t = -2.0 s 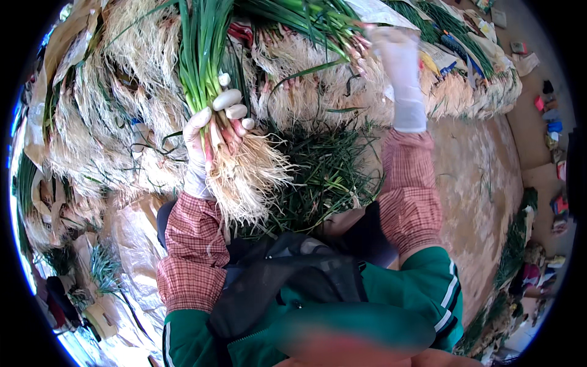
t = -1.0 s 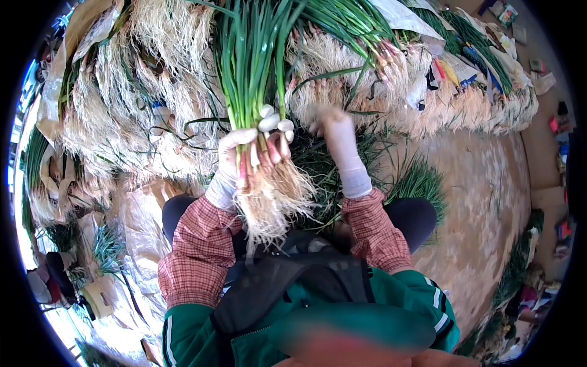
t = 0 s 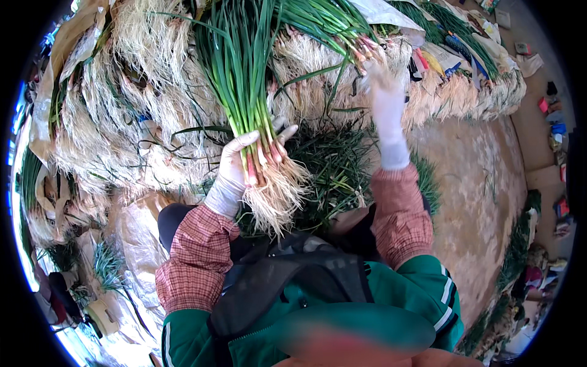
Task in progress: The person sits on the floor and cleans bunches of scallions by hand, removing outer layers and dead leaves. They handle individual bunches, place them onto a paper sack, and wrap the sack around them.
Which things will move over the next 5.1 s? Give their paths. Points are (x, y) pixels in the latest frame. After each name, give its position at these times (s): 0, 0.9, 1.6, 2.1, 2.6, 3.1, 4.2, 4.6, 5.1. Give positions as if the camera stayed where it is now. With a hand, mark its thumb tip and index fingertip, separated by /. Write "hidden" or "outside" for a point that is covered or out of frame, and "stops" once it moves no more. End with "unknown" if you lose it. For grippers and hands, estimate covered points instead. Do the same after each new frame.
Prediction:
bunch of scallions: (251, 117) (239, 113) (240, 118) (251, 117) (255, 116) (251, 118) (246, 115) (255, 110) (254, 109)
single scallion: hidden hidden hidden (330, 47) (300, 73) (276, 95) (275, 94) hidden hidden
left hand: (252, 132)/(272, 113) (236, 123)/(254, 104) (240, 127)/(256, 105) (247, 126)/(277, 105) (260, 132)/(278, 112) (261, 133)/(269, 121) (259, 140)/(266, 123) (261, 133)/(279, 116) (265, 128)/(278, 113)
right hand: (359, 78)/(357, 74) (300, 125)/(292, 130) (288, 130)/(285, 131) (350, 116)/(347, 111) (319, 115)/(317, 120) (296, 107)/(288, 113) (298, 121)/(295, 117) (359, 55)/(364, 57) (310, 108)/(296, 122)

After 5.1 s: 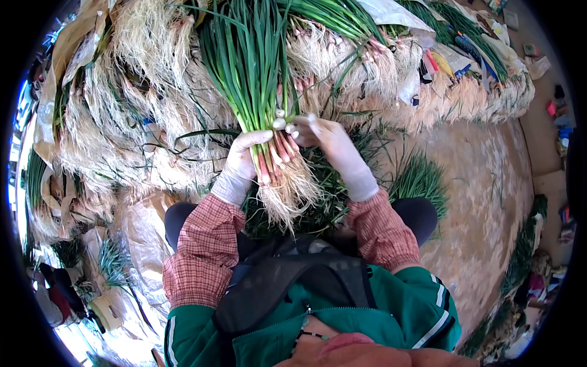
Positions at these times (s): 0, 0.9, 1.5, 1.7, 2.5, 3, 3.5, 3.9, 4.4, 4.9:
loose cluster of scallions: (347, 20) (347, 20) (347, 20) (347, 20) (327, 28) (342, 32) stops
left hand: (269, 133)/(284, 117) (257, 131)/(276, 110) (274, 124)/(294, 106) (270, 126)/(289, 107) (264, 126)/(285, 104) (254, 130)/(275, 103) (257, 130)/(276, 105) (255, 135)/(282, 110) (259, 137)/(283, 111) (262, 137)/(285, 111)
right hand: (316, 112)/(302, 125) (321, 112)/(324, 105) (325, 128)/(329, 130) (356, 82)/(351, 79) (350, 72)/(353, 73) (300, 97)/(291, 100) (306, 151)/(302, 146) (362, 102)/(363, 100) (362, 115)/(356, 113) (383, 108)/(382, 106)

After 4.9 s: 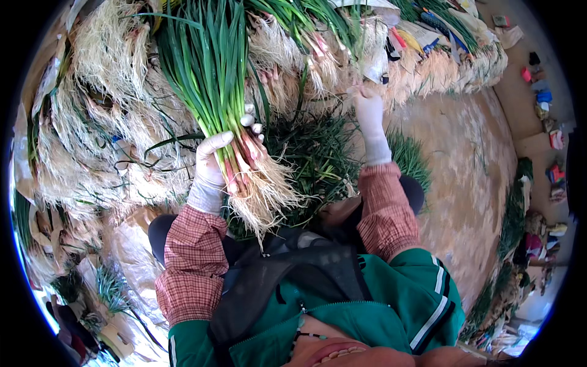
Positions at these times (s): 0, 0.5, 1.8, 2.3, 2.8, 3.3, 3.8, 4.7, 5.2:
bunch of scallions: (222, 114) (230, 118) (224, 114) (221, 107) (228, 111) (208, 113) (220, 111) (225, 105) (231, 109)
loose cluster of scallions: (303, 18) (303, 18) (303, 18) (303, 18) (297, 16) (296, 4) (295, 10) stops
thin scallion: hidden hidden (273, 67) (443, 130) hidden hidden hidden hidden hidden
single scallion: hidden hidden hidden hidden hidden hidden (269, 54) (247, 71) hidden
single scallion: hidden hidden hidden hidden hidden hidden hidden (298, 31) (264, 71)
left hand: (230, 135)/(252, 106) (236, 140)/(253, 112) (232, 138)/(250, 107) (234, 132)/(255, 94) (235, 128)/(252, 104) (211, 133)/(235, 101) (225, 125)/(249, 98) (230, 118)/(255, 93) (239, 124)/(257, 102)
right hand: (354, 90)/(353, 89) (276, 92)/(266, 100) (282, 97)/(268, 111) (427, 145)/(427, 143) (296, 52)/(309, 43) (372, 15)/(362, 17) (327, 86)/(307, 89) (314, 78)/(319, 79) (280, 88)/(281, 88)

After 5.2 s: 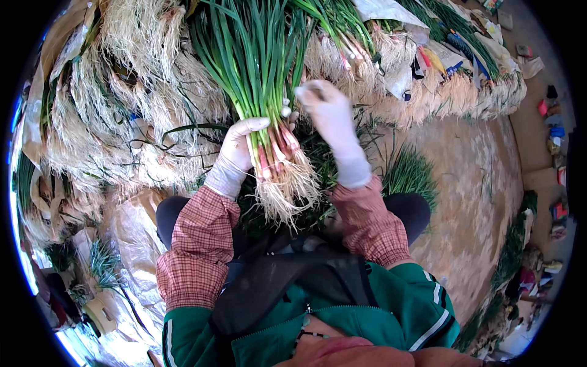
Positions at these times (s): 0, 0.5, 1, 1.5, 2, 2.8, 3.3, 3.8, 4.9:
bunch of scallions: (260, 105) (267, 106) (262, 105) (262, 108) (254, 103) (245, 106) (251, 108) (228, 102) (245, 101)
white-bulbed scallion: hidden hidden (336, 35) (336, 35) (336, 35) (277, 104) (284, 101) hidden hidden
left hand: (266, 120)/(286, 101) (275, 127)/(288, 100) (265, 123)/(291, 99) (264, 130)/(291, 101) (252, 122)/(279, 92) (249, 126)/(272, 93) (253, 127)/(276, 101) (222, 115)/(260, 80) (247, 113)/(272, 92)
right hand: (309, 91)/(309, 91) (305, 149)/(306, 146) (311, 125)/(310, 133) (292, 111)/(289, 98) (333, 86)/(328, 76) (312, 137)/(312, 141) (307, 173)/(306, 172) (357, 62)/(353, 60) (282, 74)/(277, 77)

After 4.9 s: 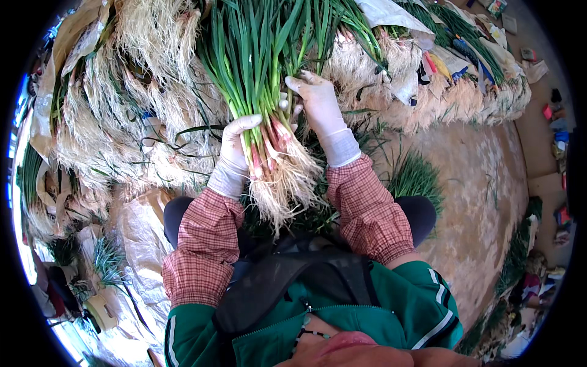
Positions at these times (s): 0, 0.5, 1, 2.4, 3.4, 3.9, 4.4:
bunch of scallions: (257, 103) (263, 98) (254, 100) (266, 108) (256, 109) (249, 114) (259, 118)
single scallion: hidden (317, 67) (322, 65) (322, 65) (322, 65) (322, 65) (305, 93)
left hand: (260, 114)/(283, 95) (266, 114)/(288, 93) (244, 112)/(274, 90) (265, 124)/(296, 105) (248, 121)/(283, 94) (223, 130)/(268, 97) (255, 133)/(288, 112)
right hand: (292, 77)/(288, 81) (341, 68)/(334, 64) (295, 101)/(293, 102) (316, 91)/(305, 102) (316, 81)/(340, 57) (377, 125)/(377, 118) (295, 141)/(296, 147)

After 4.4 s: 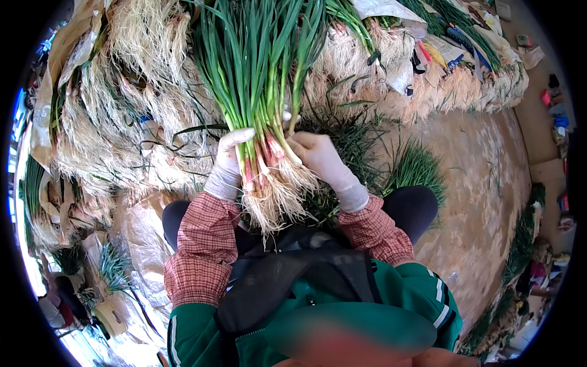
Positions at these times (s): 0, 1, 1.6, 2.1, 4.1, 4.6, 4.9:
bunch of scallions: (254, 114) (276, 107) (257, 105) (246, 95) (263, 102) (243, 97) (249, 102)
single scallion: (298, 87) (309, 83) hidden hidden hidden hidden hidden
single scallion: hidden (367, 34) (363, 30) (332, 57) (315, 75) hidden hidden
single scallion: hidden hidden hidden hidden hidden (313, 56) (291, 80)
left hand: (250, 129)/(283, 107) (276, 127)/(298, 107) (246, 126)/(277, 94) (230, 109)/(263, 81) (254, 115)/(288, 95) (226, 116)/(260, 77) (233, 117)/(265, 95)
right hand: (292, 136)/(293, 141) (301, 102)/(296, 100) (379, 37)/(376, 34) (340, 65)/(332, 52) (319, 114)/(316, 111) (317, 98)/(324, 100) (293, 109)/(289, 102)

